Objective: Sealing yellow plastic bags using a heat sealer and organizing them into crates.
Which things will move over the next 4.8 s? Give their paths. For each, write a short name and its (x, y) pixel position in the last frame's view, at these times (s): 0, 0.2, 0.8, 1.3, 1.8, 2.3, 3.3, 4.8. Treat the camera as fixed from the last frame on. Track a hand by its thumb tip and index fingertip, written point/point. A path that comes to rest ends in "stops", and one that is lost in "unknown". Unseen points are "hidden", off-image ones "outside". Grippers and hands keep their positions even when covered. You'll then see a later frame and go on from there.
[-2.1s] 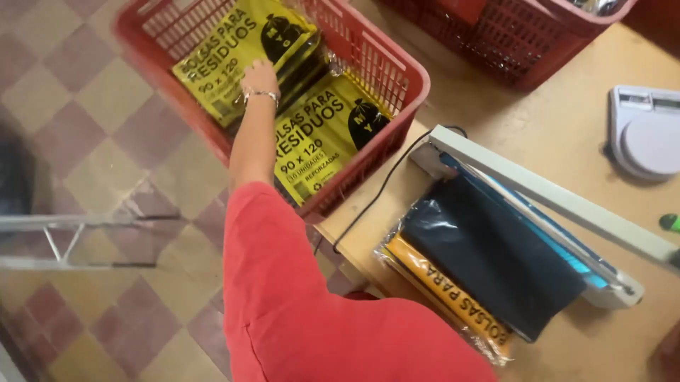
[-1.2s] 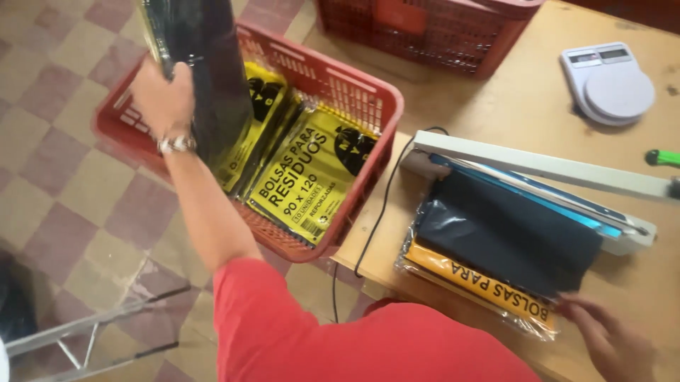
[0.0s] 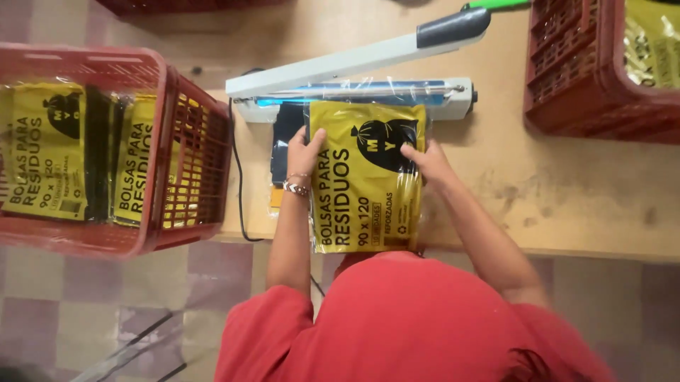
yellow pack of trash bags: (368, 175) (365, 181) (354, 170) (351, 164) stops
white heat sealer with hinged arm: (356, 69) (356, 69) (356, 69) (356, 69) (357, 66) (360, 89) (364, 92) (355, 71)
left hand: (326, 130)/(321, 126) (314, 116)/(316, 118) (295, 106)/(298, 104) (291, 96)/(299, 93) (293, 99)/(286, 94) (295, 98)/(286, 105) (313, 116)/(298, 114) (314, 134)/(310, 132)
right hand: (399, 147)/(408, 140) (409, 115)/(414, 116) (413, 99)/(420, 94) (405, 83)/(400, 82) (354, 36)/(378, 49) (365, 56)/(387, 77) (372, 61)/(391, 79) (390, 106)/(394, 91)

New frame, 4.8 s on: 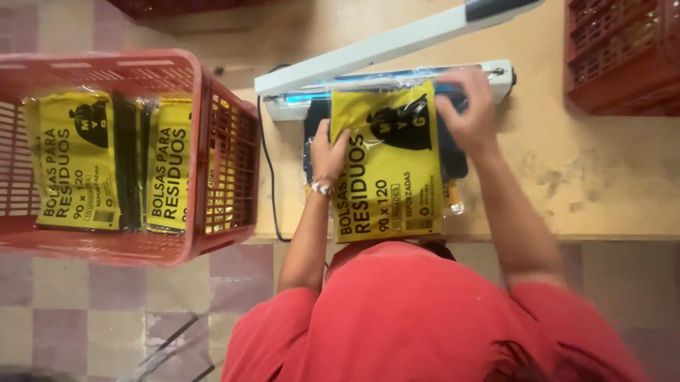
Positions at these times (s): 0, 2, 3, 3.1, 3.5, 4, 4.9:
yellow pack of trash bags: (181, 164) (181, 164) (207, 161) (206, 160) (162, 148) (249, 159) (397, 178)
left hand: (349, 130)/(343, 128) (301, 195)/(296, 187) (185, 142)/(167, 154) (184, 139)/(170, 154) (134, 123)/(115, 112) unknown
right hand: (437, 95)/(441, 79) outside (384, 189)/(379, 191) (381, 187)/(376, 190) (388, 188)/(384, 190) (400, 197)/(391, 171) (443, 109)/(439, 109)

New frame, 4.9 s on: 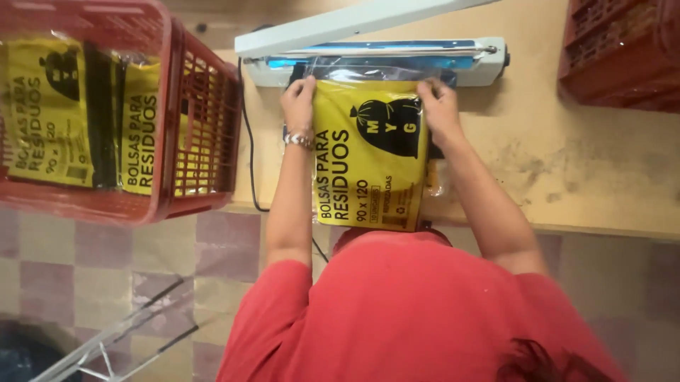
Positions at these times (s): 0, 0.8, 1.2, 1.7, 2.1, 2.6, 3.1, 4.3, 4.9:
yellow pack of trash bags: (371, 152) (368, 137) (370, 131) (371, 130) (363, 133) (356, 129) (354, 127) (366, 134) (415, 148)
white heat sealer with hinged arm: (377, 27) (377, 27) (377, 27) (384, 18) (371, 48) (375, 54) (379, 56) (377, 16) (371, 28)
left hand: (314, 79)/(311, 89) (306, 72)/(310, 72) (306, 62)/(313, 58) (304, 63)/(294, 61) (303, 64)/(296, 69) (325, 91)/(312, 93) (331, 98)/(311, 106) (330, 104)/(318, 107) (349, 116)/(349, 111)
right hand: (421, 82)/(417, 82) (434, 57)/(432, 52) (428, 37)/(424, 41) outside (384, 16)/(400, 31) (382, 24)/(406, 42) (384, 25)/(404, 43) (383, 26)/(376, 15) (456, 152)/(464, 130)

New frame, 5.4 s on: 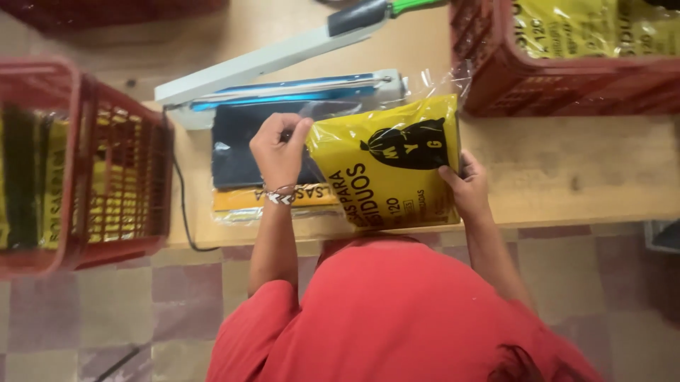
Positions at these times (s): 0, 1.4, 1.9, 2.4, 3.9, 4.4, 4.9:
yellow pack of trash bags: outside outside outside outside (309, 164) (294, 165) (294, 157)
left hand: (311, 117)/(304, 124) (5, 173)/(21, 177) (43, 178)/(18, 164) outside (267, 138)/(263, 135) (243, 110)/(248, 123) (237, 114)/(244, 109)

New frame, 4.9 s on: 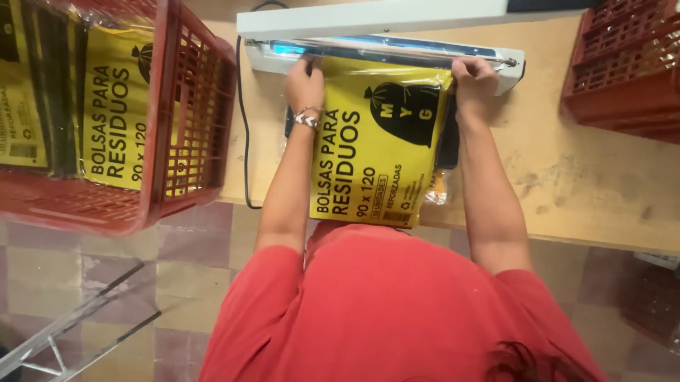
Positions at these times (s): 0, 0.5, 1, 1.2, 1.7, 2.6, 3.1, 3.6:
white heat sealer with hinged arm: (398, 21) (398, 21) (398, 21) (406, 17) (387, 44) (390, 51) (391, 49) (398, 39)
left hand: (313, 69)/(320, 63) (312, 49)/(321, 48) (311, 52)/(307, 47) (308, 58)/(302, 48) (311, 51)/(306, 58) (337, 81)/(316, 74) (338, 99)/(318, 95) (338, 99)/(323, 101)
right hand: (457, 64)/(453, 62) (454, 50)/(449, 46) (458, 42)/(456, 45) outside/(438, 14) (410, 1)/(429, 28) (406, 14)/(426, 37) (411, 11)/(433, 37) (419, 7)/(418, 18)

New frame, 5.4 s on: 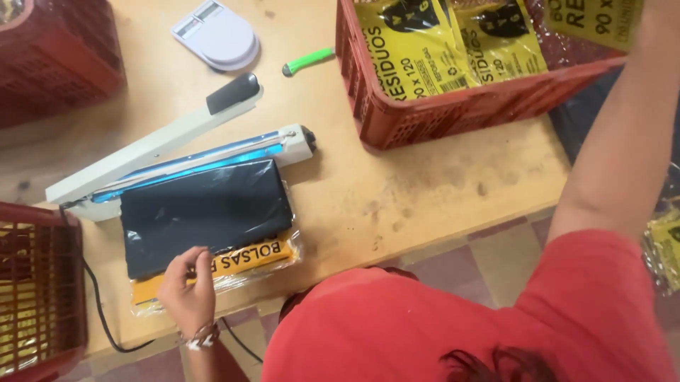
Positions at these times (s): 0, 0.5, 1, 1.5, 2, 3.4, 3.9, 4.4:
yellow pack of trash bags: outside outside outside (12, 292) outside (216, 256) (228, 248) (223, 248)
left hand: (200, 253)/(204, 252) (114, 323)/(112, 321) outside outside outside (148, 208)/(146, 207) (152, 193)/(153, 197) (152, 218)/(157, 218)

